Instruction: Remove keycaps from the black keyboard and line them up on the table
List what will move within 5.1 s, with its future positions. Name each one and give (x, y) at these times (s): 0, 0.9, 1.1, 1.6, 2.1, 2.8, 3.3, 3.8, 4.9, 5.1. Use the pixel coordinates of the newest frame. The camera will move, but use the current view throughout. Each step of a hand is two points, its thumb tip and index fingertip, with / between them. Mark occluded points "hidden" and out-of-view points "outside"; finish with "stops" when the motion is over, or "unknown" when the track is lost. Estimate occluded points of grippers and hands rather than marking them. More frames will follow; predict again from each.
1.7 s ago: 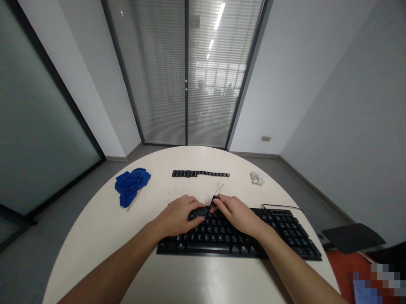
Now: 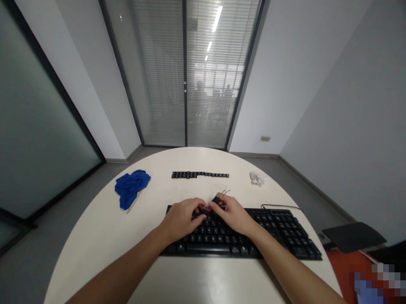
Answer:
black keycap: hidden hidden hidden hidden hidden (199, 199) (198, 181) (201, 175) stops
left hand: (203, 217)/(206, 208) (205, 213)/(210, 209) (205, 212)/(209, 208) (205, 213)/(211, 210) (206, 215)/(212, 210) (199, 202)/(201, 199) (199, 184)/(200, 182) (201, 178)/(201, 176) stops
right hand: (209, 202)/(210, 207) (210, 200)/(208, 206) (210, 200)/(209, 208) (210, 200)/(208, 206) (211, 200)/(208, 204) (212, 198)/(210, 203) (212, 199)/(212, 207) (212, 198)/(211, 205) (213, 199)/(211, 206) (216, 197)/(215, 206)

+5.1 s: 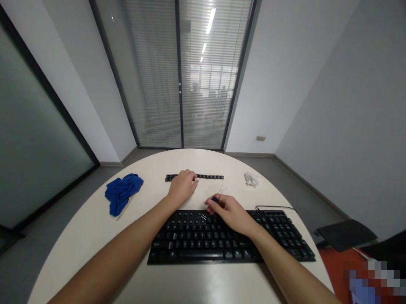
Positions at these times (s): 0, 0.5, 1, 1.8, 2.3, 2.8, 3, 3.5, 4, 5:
left hand: (197, 182)/(196, 180) (202, 214)/(201, 213) (195, 212)/(198, 213) (200, 221)/(202, 215) (199, 222)/(202, 210) (200, 222)/(202, 211) (201, 222)/(203, 214) (200, 219)/(204, 214) (200, 218)/(206, 214) (189, 205)/(193, 200)
right hand: (208, 200)/(208, 209) (208, 203)/(208, 213) (200, 216)/(200, 223) (205, 201)/(204, 210) (204, 200)/(201, 209) (205, 200)/(202, 207) (205, 199)/(202, 205) (205, 200)/(201, 202) (205, 201)/(200, 203) (205, 200)/(203, 205)

